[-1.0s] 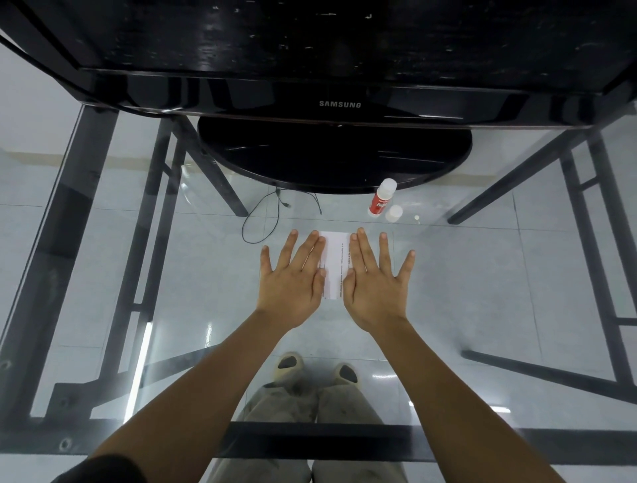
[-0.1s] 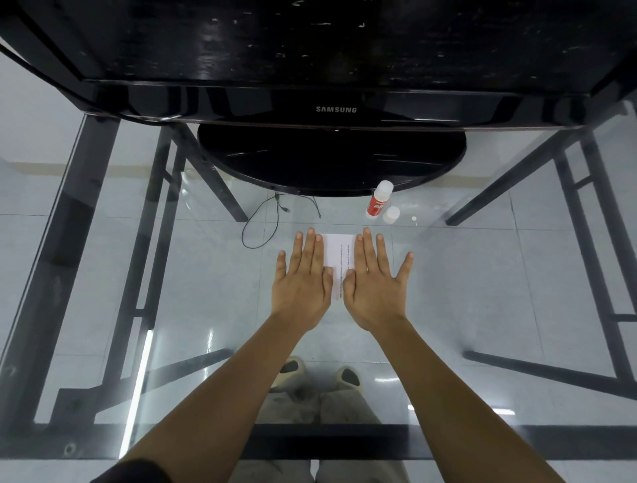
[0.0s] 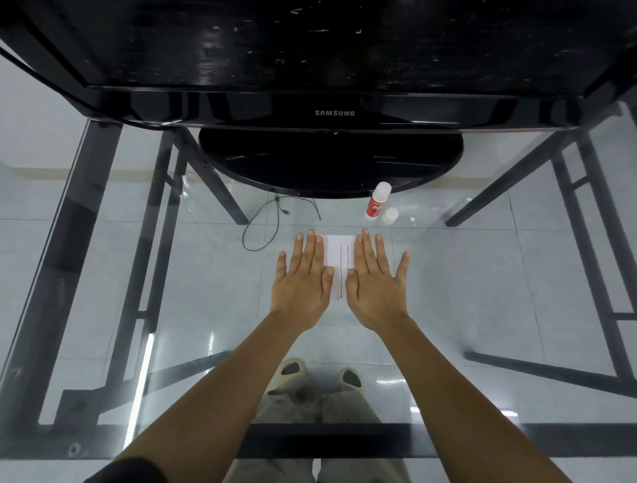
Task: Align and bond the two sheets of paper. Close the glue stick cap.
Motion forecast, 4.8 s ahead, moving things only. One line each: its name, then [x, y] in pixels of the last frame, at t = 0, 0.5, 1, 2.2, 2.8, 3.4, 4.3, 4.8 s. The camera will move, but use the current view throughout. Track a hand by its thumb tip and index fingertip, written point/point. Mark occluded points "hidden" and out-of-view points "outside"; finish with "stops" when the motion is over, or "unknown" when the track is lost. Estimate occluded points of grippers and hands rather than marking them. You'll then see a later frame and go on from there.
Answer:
red and white glue stick: [377, 201] [377, 201] [379, 195] [361, 144] [377, 128] [374, 109] [376, 96] [370, 102]
left hand: [328, 266]/[315, 234] [346, 222]/[332, 195] [382, 207]/[376, 195] [353, 177]/[350, 157] [342, 157]/[362, 174] [331, 119]/[352, 166] [333, 124]/[339, 123] [315, 103]/[350, 154]
right hand: [346, 266]/[361, 232] [395, 272]/[411, 244] [395, 274]/[412, 245] [355, 134]/[354, 129] [389, 102]/[370, 114] [391, 89]/[373, 94] [397, 76]/[373, 85] [394, 81]/[370, 84]

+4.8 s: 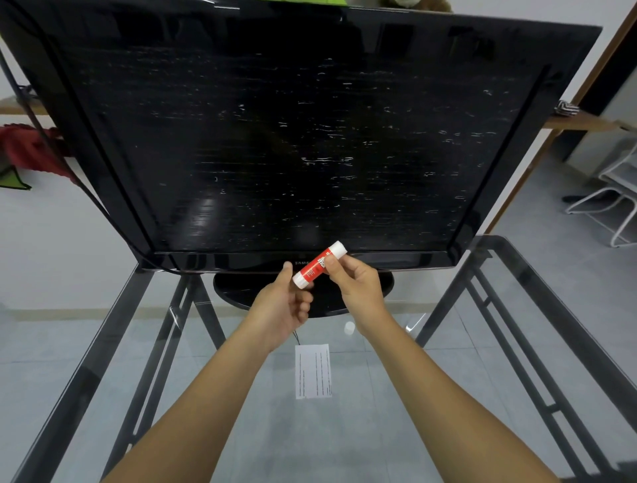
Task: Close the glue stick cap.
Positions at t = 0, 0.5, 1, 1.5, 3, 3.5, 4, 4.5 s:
red and white glue stick: [318, 265] [323, 263] [323, 276] [314, 282] [314, 276] [316, 276] [318, 277] [322, 274]
small white glue cap: [349, 327] [349, 327] [349, 327] hidden [341, 254] stops
left hand: [296, 265]/[313, 286] [308, 272]/[308, 268] [320, 297]/[307, 275] [312, 298]/[300, 281] [313, 294]/[302, 274] [314, 296]/[303, 273] [315, 298]/[303, 277] [320, 295]/[309, 280]
right hand: [325, 259]/[318, 259] [330, 256]/[323, 256] [329, 271]/[322, 273] [350, 316]/[350, 302] [343, 261]/[342, 249] [342, 264]/[340, 251] [341, 267]/[339, 253] [339, 262]/[338, 258]

